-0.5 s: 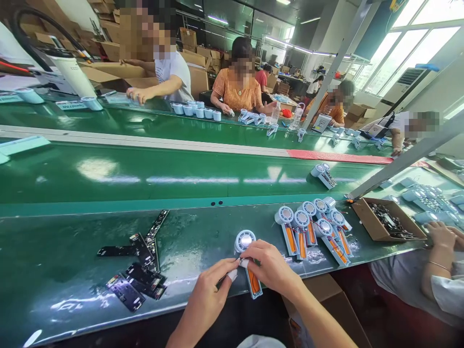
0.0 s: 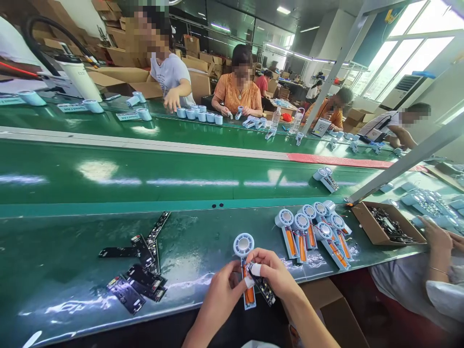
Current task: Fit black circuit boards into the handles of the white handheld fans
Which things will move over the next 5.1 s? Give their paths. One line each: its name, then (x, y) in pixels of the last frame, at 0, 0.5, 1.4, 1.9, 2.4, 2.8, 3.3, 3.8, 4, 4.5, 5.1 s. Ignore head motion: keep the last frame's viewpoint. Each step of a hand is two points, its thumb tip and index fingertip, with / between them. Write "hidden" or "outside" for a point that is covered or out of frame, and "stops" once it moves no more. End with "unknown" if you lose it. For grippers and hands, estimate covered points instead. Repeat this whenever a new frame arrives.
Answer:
white handheld fan: (246, 266) (236, 258) (242, 255) (241, 250) (235, 244) (229, 238) (235, 234) (236, 236) (236, 236) (236, 236) (226, 245)
black circuit board: (262, 286) (262, 258) (255, 276) (247, 265) (240, 257) (232, 245) (237, 241) (240, 245) (240, 245) hidden hidden
white handheld fan: (287, 231) (287, 231) (287, 231) (287, 231) (287, 231) (287, 231) (287, 231) (288, 233) (283, 233) (266, 253) (266, 245)
black circuit board: (159, 225) (159, 225) (159, 225) (159, 225) (159, 225) (159, 225) (174, 225) (192, 224) (201, 224) (238, 266) (217, 233)
left hand: (251, 275)/(248, 267) (240, 257)/(239, 250) (244, 262)/(240, 248) (239, 254)/(239, 248) (235, 251)/(233, 241) (228, 248)/(235, 242) (141, 241)/(131, 239) unknown
right hand: (249, 268)/(248, 266) (253, 261)/(253, 245) (248, 258)/(254, 287) (245, 278)/(246, 257) (249, 274)/(237, 247) (241, 259)/(238, 238) (237, 255)/(240, 234) (293, 243)/(292, 237) (284, 246)/(280, 233) (281, 252)/(273, 246) (271, 250)/(265, 248)

